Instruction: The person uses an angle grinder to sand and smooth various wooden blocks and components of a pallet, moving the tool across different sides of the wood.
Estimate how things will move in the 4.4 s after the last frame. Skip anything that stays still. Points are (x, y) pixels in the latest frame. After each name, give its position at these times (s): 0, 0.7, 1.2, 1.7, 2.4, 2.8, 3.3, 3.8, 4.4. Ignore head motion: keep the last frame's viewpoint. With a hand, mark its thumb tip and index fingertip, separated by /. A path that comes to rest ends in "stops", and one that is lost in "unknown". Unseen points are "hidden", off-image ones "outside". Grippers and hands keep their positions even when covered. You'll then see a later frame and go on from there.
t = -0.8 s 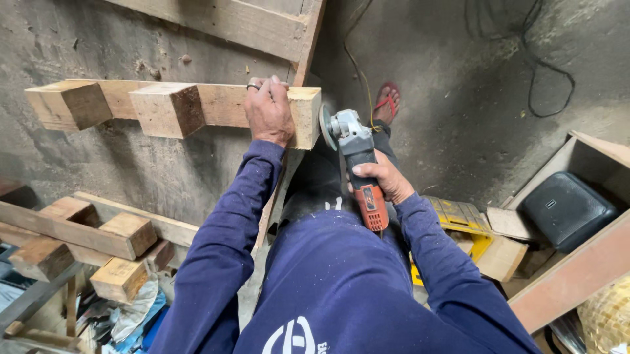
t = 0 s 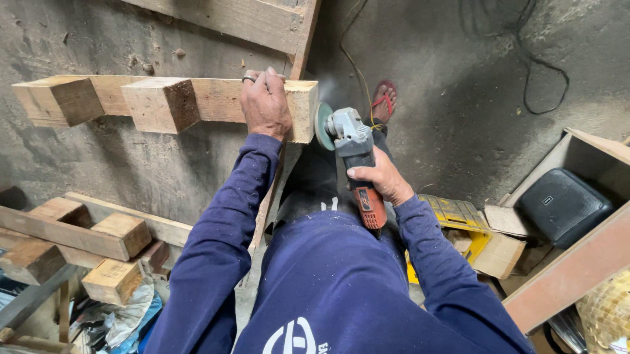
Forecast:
orange and grey angle grinder: (358, 163) (358, 151) (355, 152) (354, 153) (349, 173) (354, 163) (356, 171) (355, 162) (357, 160)
right hand: (351, 169)/(348, 147) (349, 157)/(348, 136) (346, 162)/(346, 136) (347, 165)/(347, 138) (342, 182)/(342, 157) (348, 169)/(346, 149) (352, 175)/(345, 154) (351, 167)/(346, 152) (352, 164)/(347, 149)

